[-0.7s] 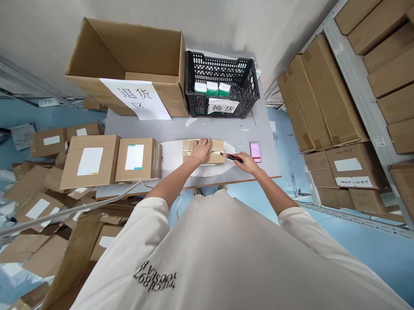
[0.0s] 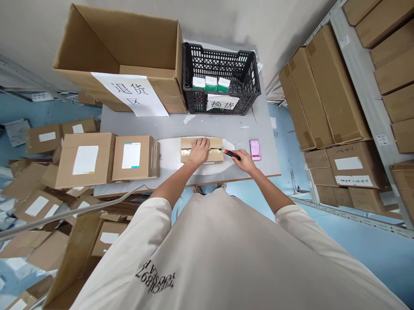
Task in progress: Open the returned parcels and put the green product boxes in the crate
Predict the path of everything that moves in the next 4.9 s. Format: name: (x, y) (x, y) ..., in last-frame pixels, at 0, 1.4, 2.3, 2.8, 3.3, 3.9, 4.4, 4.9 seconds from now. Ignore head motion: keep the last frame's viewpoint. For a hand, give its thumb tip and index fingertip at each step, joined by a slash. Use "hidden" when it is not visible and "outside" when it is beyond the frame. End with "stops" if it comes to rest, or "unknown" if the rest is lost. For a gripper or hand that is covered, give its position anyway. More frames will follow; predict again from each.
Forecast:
small cardboard parcel: (202, 150) (215, 158) (215, 149) (216, 153) (214, 142) stops
red and black utility knife: (232, 154) (238, 143) (238, 149) (240, 140) (228, 140) (213, 139) (218, 139) (241, 138)
left hand: (209, 149)/(211, 138) (199, 157)/(197, 149) (200, 161)/(196, 151) (197, 150)/(194, 144) (199, 161)/(205, 148) (199, 162)/(206, 148) (199, 160)/(206, 148) (199, 158)/(205, 146)
right hand: (232, 157)/(229, 152) (237, 146)/(237, 145) (236, 150)/(237, 151) (238, 142)/(238, 142) unknown

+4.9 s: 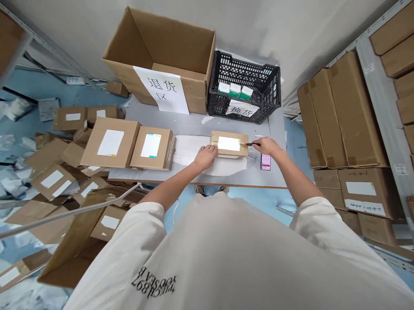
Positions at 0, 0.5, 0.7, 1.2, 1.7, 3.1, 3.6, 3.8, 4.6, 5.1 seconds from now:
small cardboard parcel: (229, 145) (229, 144) (229, 145) (226, 144) (222, 146) stops
red and black utility knife: (255, 145) (259, 145) (264, 147) (261, 150) (253, 150) (253, 165) (257, 161) (255, 157) (249, 157) (251, 156)
left hand: (212, 158)/(219, 148) (213, 159)/(218, 147) (215, 156)/(218, 148) (230, 154)/(232, 145) (224, 157)/(228, 148) (222, 158)/(228, 149) (225, 151)/(228, 141) (224, 145)/(227, 140) (225, 147)/(226, 137) (224, 149)/(227, 138)
right hand: (253, 145)/(251, 146) (261, 146)/(258, 147) (265, 146)/(264, 148) (262, 149)/(261, 153) (254, 151)/(253, 152) (248, 164)/(248, 166) (255, 158)/(256, 161) (256, 155)/(255, 158) (249, 160)/(247, 156) (252, 158)/(250, 155)

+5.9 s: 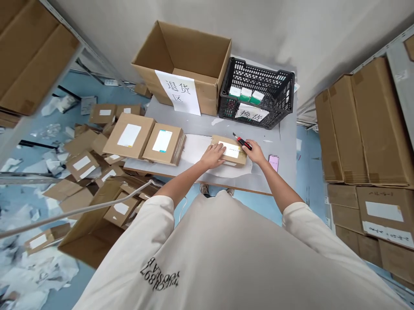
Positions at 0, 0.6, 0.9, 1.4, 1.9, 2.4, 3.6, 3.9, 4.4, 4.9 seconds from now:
small cardboard parcel: (228, 151) (229, 148) (229, 148) (228, 148) (222, 149) stops
red and black utility knife: (243, 143) (244, 153) (247, 152) (251, 148) (245, 158) (251, 161) (253, 165) (251, 161) stops
left hand: (224, 160)/(226, 149) (221, 149)/(222, 143) (226, 148)/(227, 141) (235, 161)/(237, 144) (224, 163)/(233, 152) (225, 163)/(231, 153) (228, 155)/(234, 146) (226, 151)/(232, 145) stops
right hand: (242, 146)/(242, 144) (242, 157)/(242, 155) (245, 155)/(246, 155) (249, 149)/(250, 150) (243, 152)/(243, 157) (250, 158)/(250, 162) (250, 162)/(251, 165) (252, 163)/(249, 161) (249, 165)/(246, 158) (248, 164)/(246, 158)

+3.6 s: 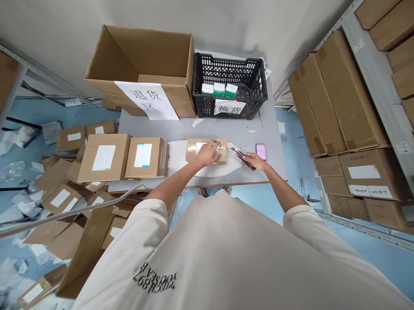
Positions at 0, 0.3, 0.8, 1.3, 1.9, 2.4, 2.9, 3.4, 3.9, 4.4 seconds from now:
small cardboard parcel: (206, 151) (207, 151) (207, 150) (207, 151) (207, 151) (207, 151) (208, 153) (212, 152) (219, 157) (219, 155)
red and black utility knife: (243, 158) (235, 156) (227, 155) (233, 150) (233, 144) (249, 143) (242, 149) (216, 160) (226, 154) (243, 153)
left hand: (216, 155)/(220, 144) (214, 151)/(218, 144) (215, 150)/(219, 140) (215, 150)/(219, 142) (215, 152)/(219, 142) (215, 150)/(218, 141) (213, 157)/(211, 144) (198, 161)/(194, 145) (205, 149)/(203, 145) (204, 156)/(198, 144)
right hand: (239, 157)/(241, 159) (241, 157)/(238, 155) (238, 160)/(235, 154) (238, 159)/(235, 153) (238, 155)/(235, 152) (253, 153)/(254, 148) (241, 155)/(242, 153) (232, 151)/(233, 150) (241, 147)/(242, 147) (247, 153)/(248, 155)

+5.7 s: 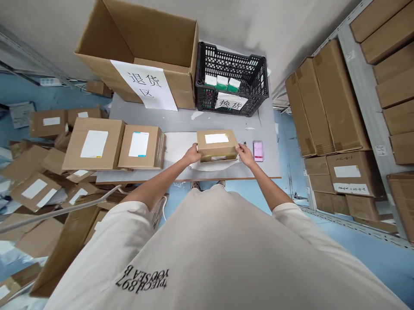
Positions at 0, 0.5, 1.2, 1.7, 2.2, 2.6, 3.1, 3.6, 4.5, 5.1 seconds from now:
white packing wrap: hidden hidden (216, 141) (216, 141) (216, 141) (216, 141) (216, 141) (216, 141) (199, 140) (205, 138)
left hand: (204, 155)/(199, 146) (203, 146)/(199, 139) (199, 153)/(201, 143) (207, 155)/(208, 149) (206, 160)/(214, 142) (204, 157)/(204, 134) (199, 149)/(202, 135) (207, 158)/(207, 131) (207, 158)/(203, 131) (207, 158)/(203, 131)
right hand: (234, 145)/(234, 145) (234, 145)/(236, 142) (233, 131)/(232, 128) (225, 143)/(226, 134) (224, 146)/(228, 133) (227, 146)/(228, 133) (229, 145)/(228, 132) (243, 146)/(245, 136) (209, 148)/(206, 149) (216, 148)/(210, 147)

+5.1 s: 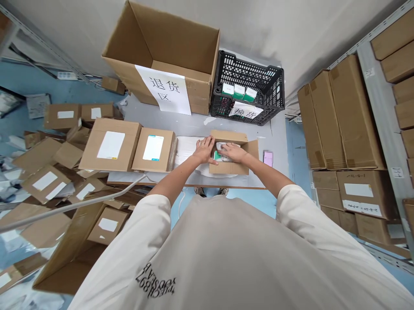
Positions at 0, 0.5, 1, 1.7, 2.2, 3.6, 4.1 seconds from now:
green and white product box: (218, 156) (218, 156) (217, 156) (216, 156) (222, 153) (277, 126) (267, 137)
white packing wrap: (226, 150) (237, 150) (242, 149) (242, 149) (242, 149) (241, 150) (246, 148)
left hand: (218, 165)/(215, 138) (218, 167)/(216, 139) (217, 168)/(215, 139) (217, 168)/(214, 140) (216, 167)/(214, 138) (225, 156)/(222, 137) (226, 153)/(224, 140)

